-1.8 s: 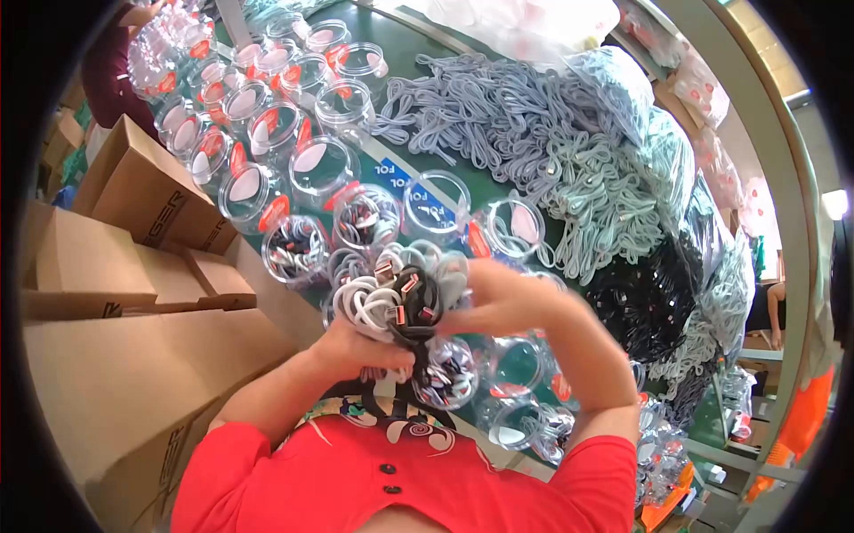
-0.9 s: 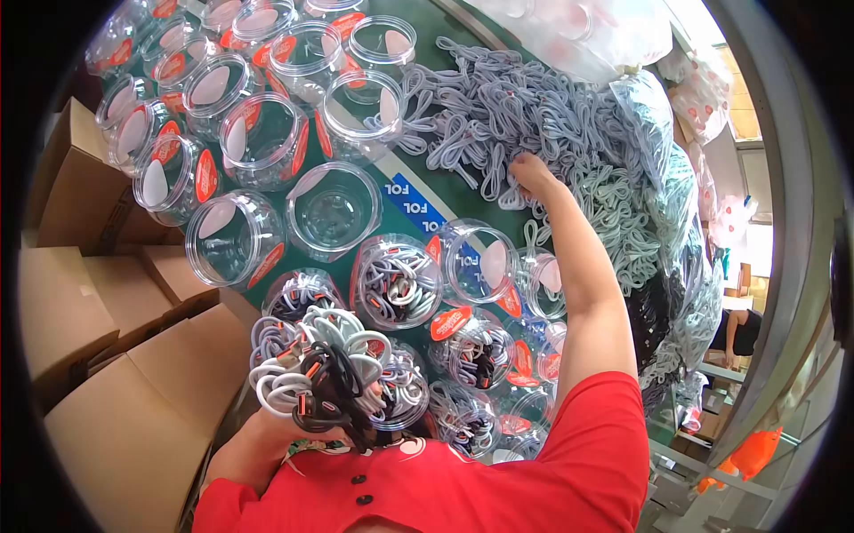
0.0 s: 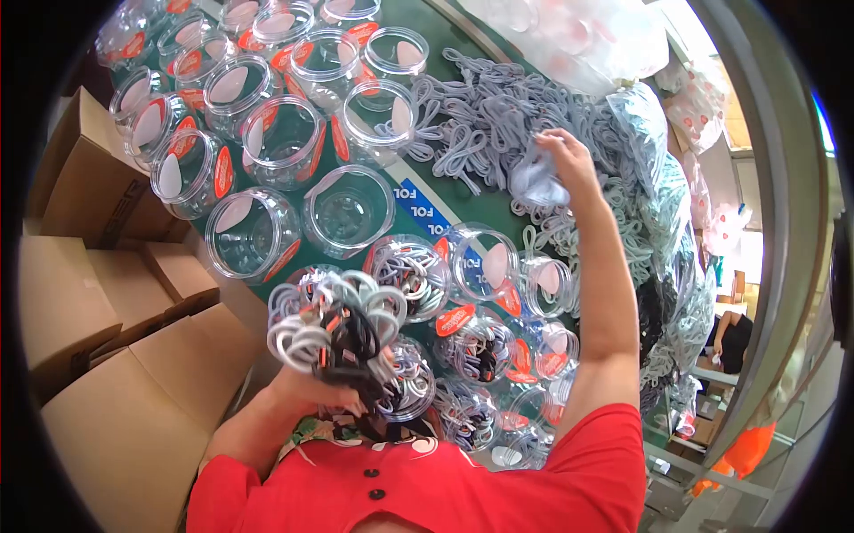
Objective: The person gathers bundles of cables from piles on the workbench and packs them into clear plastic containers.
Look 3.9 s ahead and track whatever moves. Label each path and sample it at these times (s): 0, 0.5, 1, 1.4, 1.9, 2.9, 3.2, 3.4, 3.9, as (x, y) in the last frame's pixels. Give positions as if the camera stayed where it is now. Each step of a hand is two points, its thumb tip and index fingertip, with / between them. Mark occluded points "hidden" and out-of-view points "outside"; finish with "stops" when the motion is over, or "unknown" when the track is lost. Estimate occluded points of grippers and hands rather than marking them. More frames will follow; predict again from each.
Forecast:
bundle of mixed white, black and gray cables: (338, 333) (476, 377) (461, 449) (538, 377) (542, 374) (540, 372) (545, 378) (529, 383) (520, 378)
left hand: (353, 405)/(374, 344) (525, 476)/(541, 412) (508, 513)/(513, 473) (565, 461)/(579, 422) (557, 428)/(574, 408) (559, 426)/(578, 399) (544, 422)/(572, 395) (540, 441)/(575, 412) (541, 432)/(574, 395)
right hand: (539, 135)/(536, 140) (586, 389)/(578, 362) (537, 480)/(565, 467) (532, 448)/(544, 439) (531, 455)/(542, 444) (540, 437)/(557, 408) (550, 442)/(601, 408) (549, 433)/(585, 419) (535, 436)/(565, 419)

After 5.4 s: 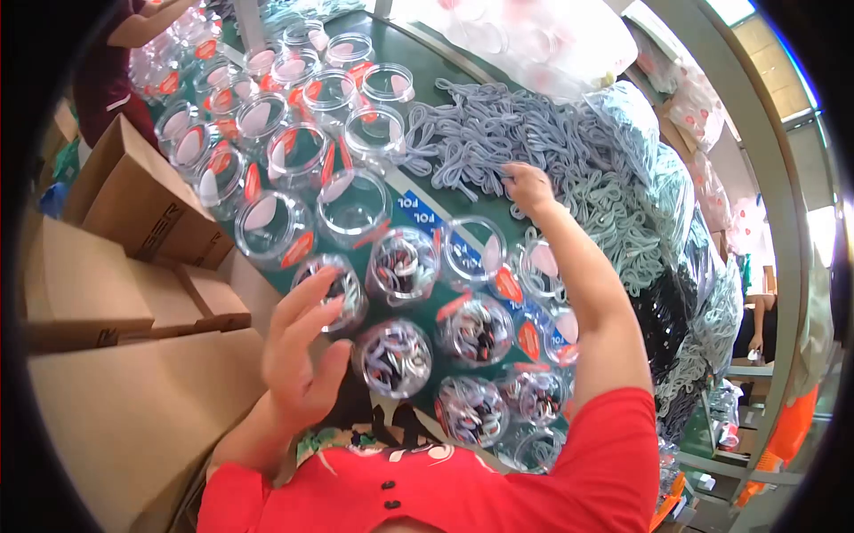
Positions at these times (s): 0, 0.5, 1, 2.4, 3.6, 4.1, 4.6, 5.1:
bundle of mixed lavender, green, black and white cables: hidden (485, 149) (487, 153) (432, 345) (427, 338) (433, 321) (478, 420) (549, 466)
left hand: (340, 340)/(337, 302) (254, 272)/(253, 250) (371, 260)/(375, 206) (461, 390)/(456, 377) (459, 376)/(454, 366) (455, 354)/(446, 336) (493, 452)/(491, 425) (554, 479)/(562, 469)
right hand: (506, 178)/(503, 167) (488, 157)/(487, 146) (466, 170)/(466, 175) (561, 207)/(572, 205) (562, 202)/(571, 199) (578, 175)/(585, 167) (592, 197)/(598, 184) (668, 389)/(655, 376)

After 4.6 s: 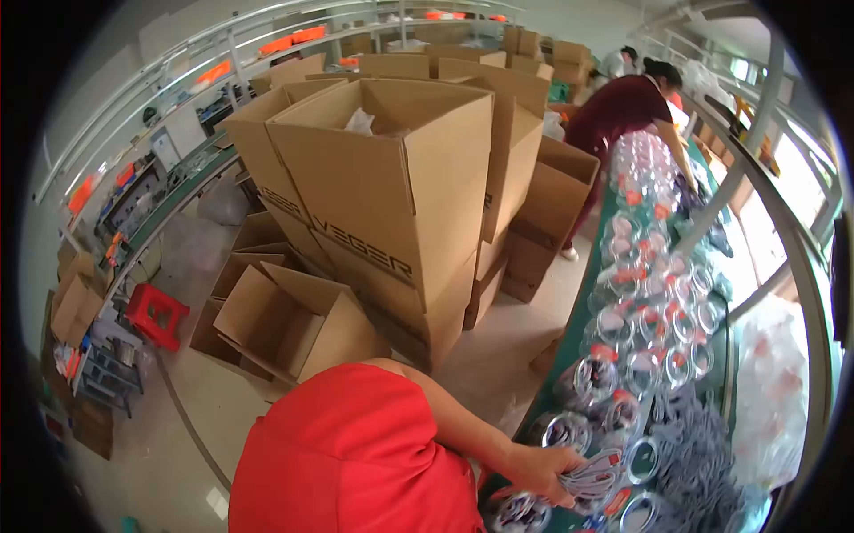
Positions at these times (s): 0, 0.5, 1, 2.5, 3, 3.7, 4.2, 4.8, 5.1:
bundle of mixed lavender, green, black and white cables: (594, 476) outside outside outside outside outside outside outside outside
left hand: (565, 501)/(582, 492) outside outside outside outside outside outside outside outside
right hand: (681, 532)/(690, 532) outside outside outside outside outside outside outside unknown

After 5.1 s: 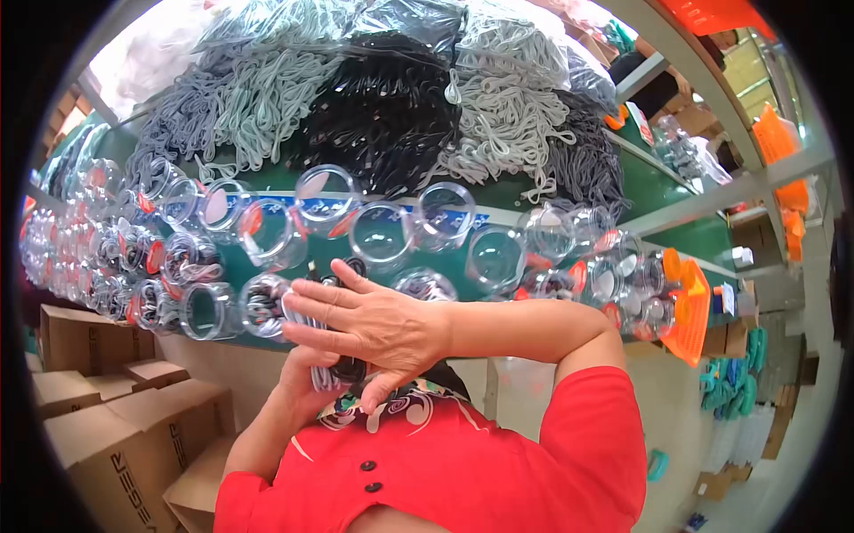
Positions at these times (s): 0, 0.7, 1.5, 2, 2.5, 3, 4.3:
bundle of mixed lavender, green, black and white cables: (334, 340) (369, 308) (382, 307) (411, 325) (453, 315) (469, 344) (550, 308)
left hand: (330, 352)/(357, 311) (404, 351)/(395, 308) (419, 342)/(412, 306) (452, 353)/(433, 314) (472, 355)/(479, 311) (489, 380)/(500, 320) (578, 345)/(552, 307)
right hand: (375, 424)/(291, 324) (486, 101)/(497, 103) (505, 127)/(510, 128) (494, 131)/(500, 130) (517, 230)/(514, 178) (540, 284)/(546, 238) (570, 173)/(574, 172)

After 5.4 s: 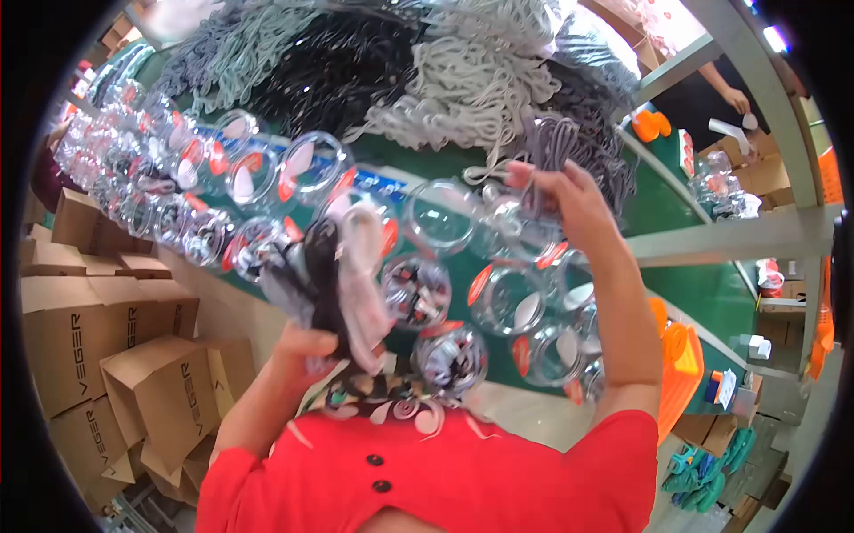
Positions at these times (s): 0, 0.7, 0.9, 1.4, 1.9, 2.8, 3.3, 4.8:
bundle of mixed lavender, green, black and white cables: (331, 286) (340, 380) (276, 280) (350, 171) (379, 172) (367, 193) (373, 190) (346, 228)
left hand: (328, 343)/(360, 271) (311, 430)/(358, 392) (272, 355)/(311, 297) (349, 216)/(315, 170) (364, 215)/(341, 187) (344, 271)/(339, 194) (348, 242)/(331, 190) (339, 269)/(324, 202)
right hand: (536, 176)/(519, 169) (367, 419)/(379, 381) (413, 376)/(423, 345) (361, 269)/(358, 239) (364, 256)/(367, 233) (351, 230)/(386, 156) (349, 229)/(386, 167) (338, 258)/(343, 188)

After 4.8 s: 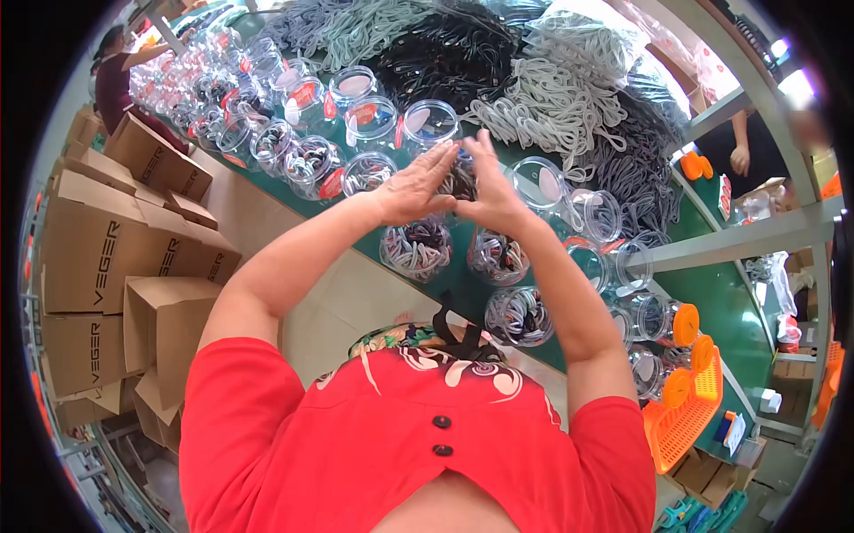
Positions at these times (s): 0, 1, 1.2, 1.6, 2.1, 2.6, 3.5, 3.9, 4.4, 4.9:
bundle of dark gray cables: hidden hidden hidden hidden hidden (627, 180) (583, 138) (457, 138) (378, 167) (401, 184)
left hand: (451, 205)/(453, 147) (452, 213)/(467, 158) (468, 209)/(502, 181) (454, 203)/(487, 183) (472, 194)/(503, 159) (576, 235)/(603, 219) (558, 133)/(578, 138) (437, 135)/(462, 132) (389, 171)/(407, 168) (422, 222)/(429, 208)
right hand: (455, 194)/(474, 138) (474, 204)/(479, 181) (517, 311)/(565, 281) (504, 317)/(543, 284) (639, 212)/(648, 205) (612, 187)/(638, 185) (583, 164)/(587, 161) (467, 183)/(489, 183) (395, 209)/(394, 187) (542, 114)/(543, 105)

